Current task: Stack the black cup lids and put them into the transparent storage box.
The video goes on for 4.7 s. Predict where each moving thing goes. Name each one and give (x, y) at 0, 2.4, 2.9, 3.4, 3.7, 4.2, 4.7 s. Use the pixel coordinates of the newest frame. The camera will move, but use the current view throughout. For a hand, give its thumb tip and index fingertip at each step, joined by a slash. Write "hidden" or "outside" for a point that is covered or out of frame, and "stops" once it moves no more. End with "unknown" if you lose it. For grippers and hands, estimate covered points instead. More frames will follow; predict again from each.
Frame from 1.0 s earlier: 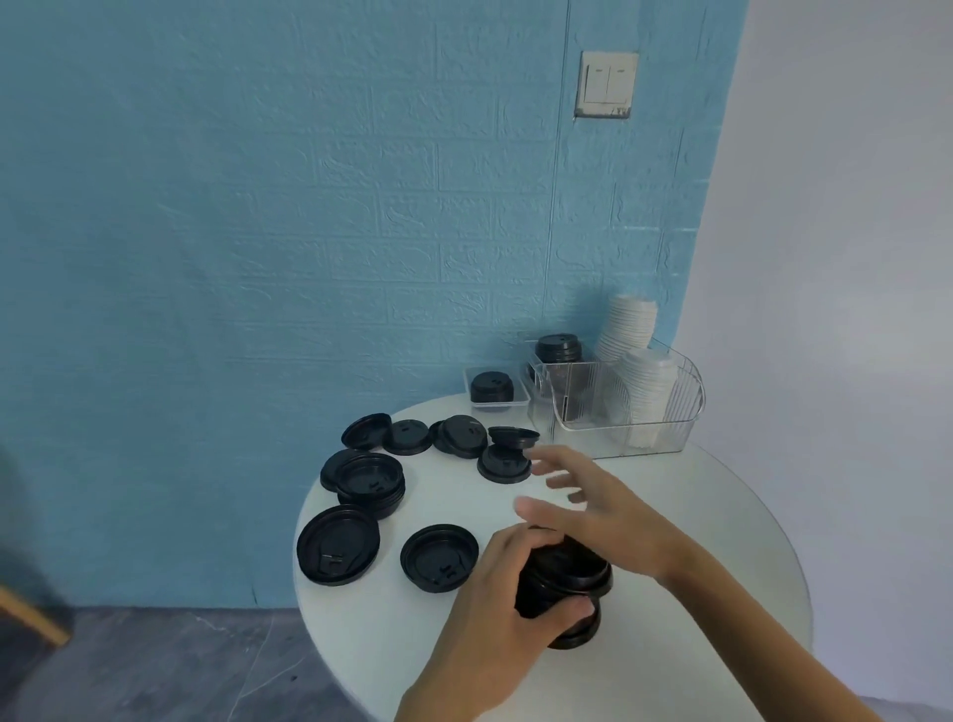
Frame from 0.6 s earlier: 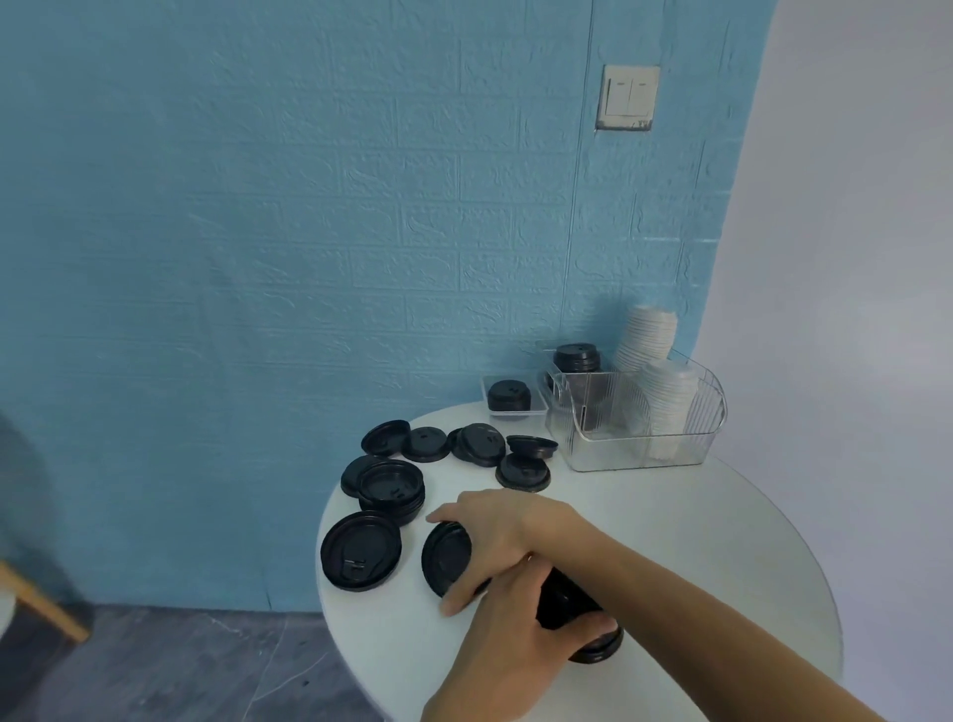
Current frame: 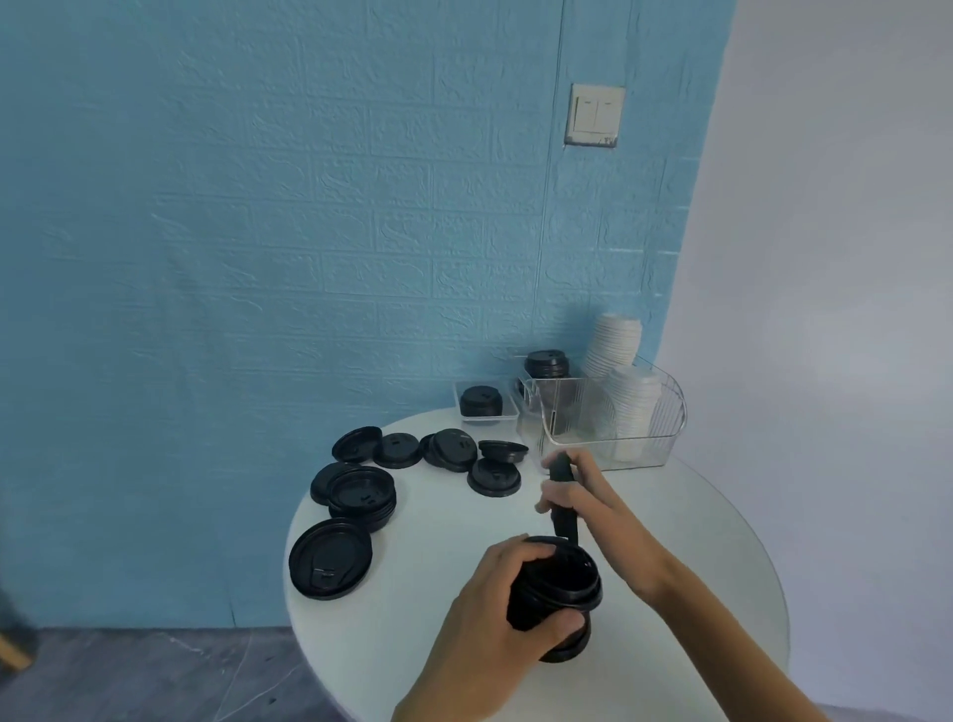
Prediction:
black cup lid: (331, 558) (371, 522) (557, 493) (548, 535) (552, 536) (549, 541) (541, 546)
right hand: (540, 498)/(541, 483) (345, 563)/(354, 503) (531, 490)/(563, 465) (535, 561)/(538, 507) (535, 559)/(533, 503) (529, 592)/(530, 508) (521, 597)/(529, 500)

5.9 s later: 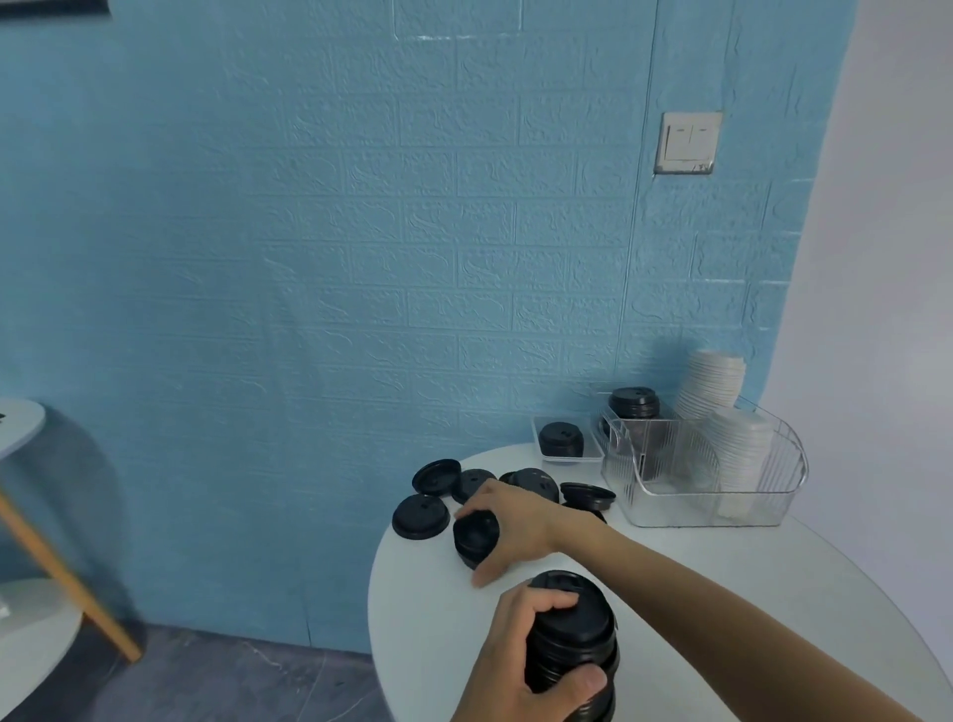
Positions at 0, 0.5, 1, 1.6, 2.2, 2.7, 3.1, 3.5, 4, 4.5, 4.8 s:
tall stack of black cup lids: (572, 649) (572, 653) (571, 652) (556, 648) (570, 632) (571, 629) (567, 618) (566, 620) (568, 623) (566, 621) (571, 630)
short stack of black cup lids: (478, 537) (559, 541) (569, 537) (566, 565) (574, 585) hidden hidden hidden hidden hidden hidden
black cup lid: (587, 494) (587, 494) (587, 494) (587, 494) (587, 494) (584, 505) (568, 494) (574, 513) (611, 487) (558, 551) (565, 567)
left hand: (609, 679)/(581, 592) (609, 681)/(580, 594) (608, 678)/(581, 590) (591, 653)/(519, 556) (612, 642)/(561, 548) (608, 652)/(562, 560) (607, 653)/(554, 560) (602, 653)/(552, 557) (604, 655)/(555, 556) (603, 638)/(520, 522) (602, 637)/(550, 538)
right hand: (475, 581)/(457, 512) (562, 568)/(561, 535) (572, 563)/(576, 538) (567, 527)/(539, 537) (543, 572)/(533, 531) (560, 503)/(557, 482) (543, 505)/(561, 474) (562, 516)/(562, 500) (604, 504)/(589, 471) (555, 529)/(551, 509) (553, 542)/(544, 534)

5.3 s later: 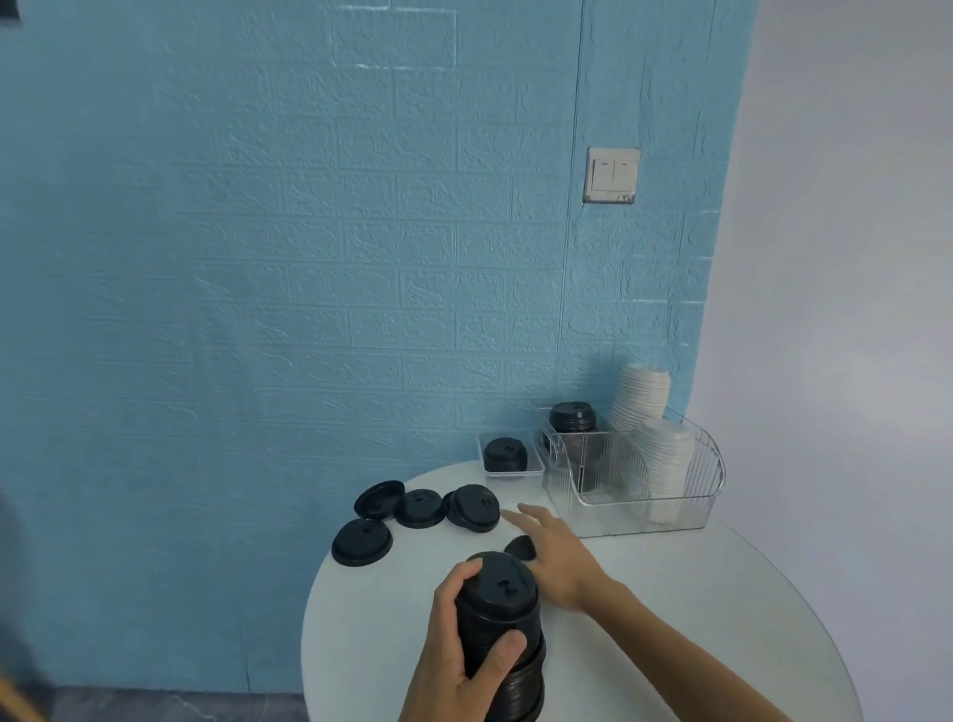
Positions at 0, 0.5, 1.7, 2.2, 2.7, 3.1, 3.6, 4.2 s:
tall stack of black cup lids: (500, 636) (501, 644) (502, 622) stops
black cup lid: (521, 549) (497, 582) hidden hidden hidden hidden hidden hidden
pair of overlapping black cup lids: (472, 508) (472, 508) (467, 504) (455, 507) (480, 539) (544, 572) (543, 544) (528, 546)
right hand: (491, 555)/(502, 511) (504, 515)/(499, 495) (449, 504)/(459, 470) (439, 519)/(445, 487) (468, 554)/(468, 537) (529, 585)/(517, 577) (533, 503)/(555, 519) (509, 541)/(525, 536)

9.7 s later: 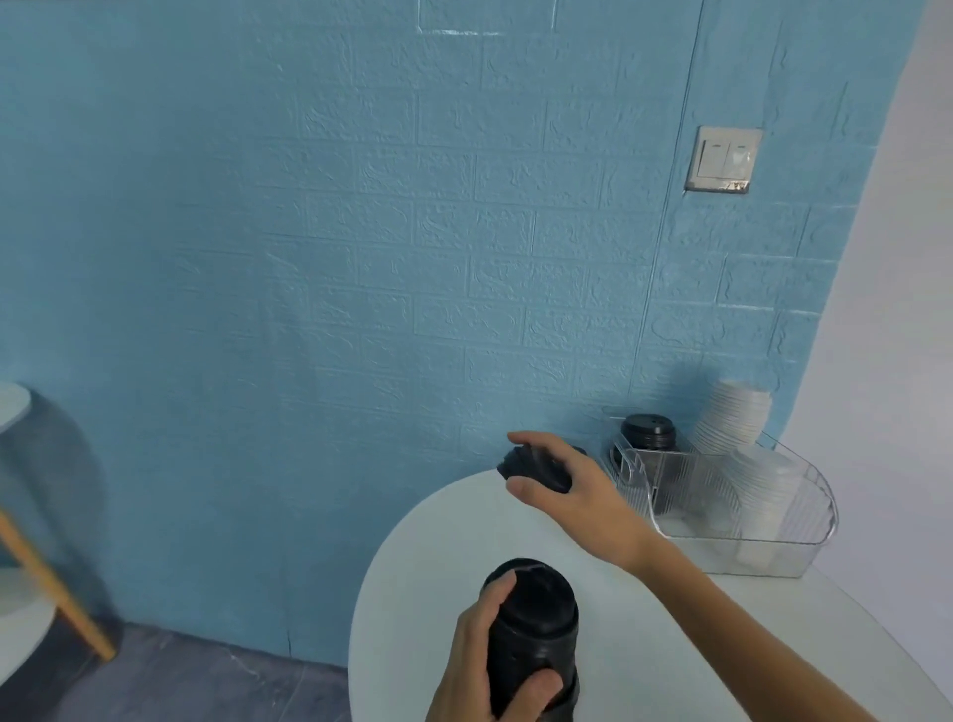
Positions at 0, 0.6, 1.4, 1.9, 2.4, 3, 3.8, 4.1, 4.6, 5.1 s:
tall stack of black cup lids: hidden (526, 657) (529, 660) (544, 648) (546, 643) (550, 626) (608, 551) (672, 442) (718, 429) (701, 451)

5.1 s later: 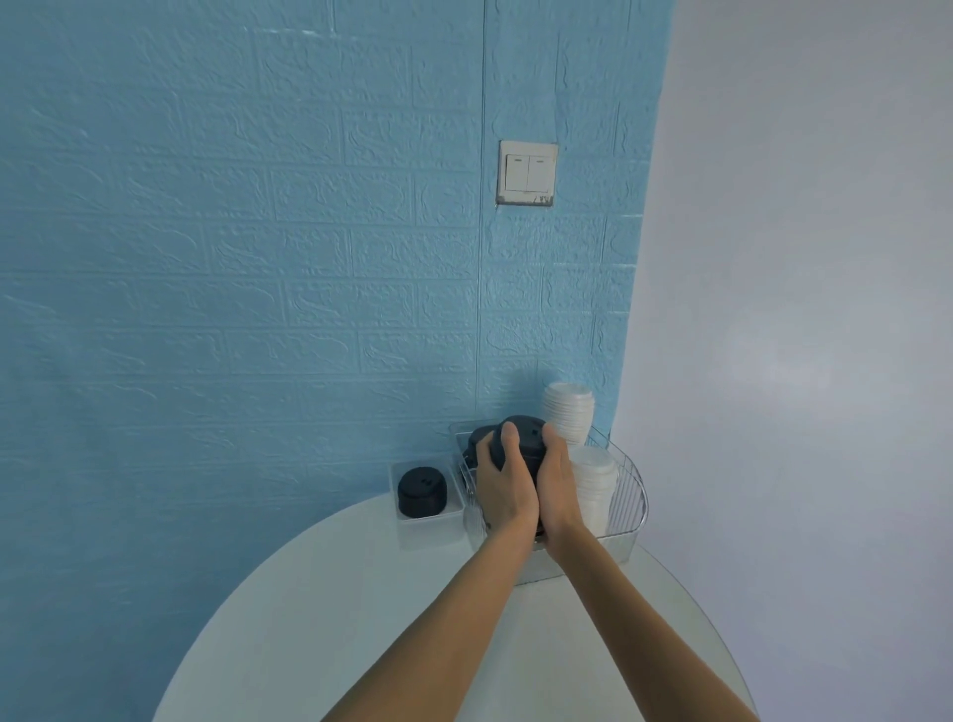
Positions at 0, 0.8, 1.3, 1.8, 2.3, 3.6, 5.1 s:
tall stack of black cup lids: (527, 466) (526, 478) (525, 477) (521, 480) (524, 478) (515, 505) (505, 521)
left hand: (508, 425)/(509, 431) (501, 443)/(497, 455) (503, 445)/(497, 455) (494, 452)/(490, 443) (504, 451)/(501, 430) (519, 537)/(511, 444) (509, 486)/(497, 445)
right hand: (540, 429)/(519, 430) (540, 443)/(516, 449) (538, 445)/(525, 447) (529, 460)/(526, 456) (530, 455)/(527, 443) (520, 460)/(521, 443) (505, 454)/(513, 445)

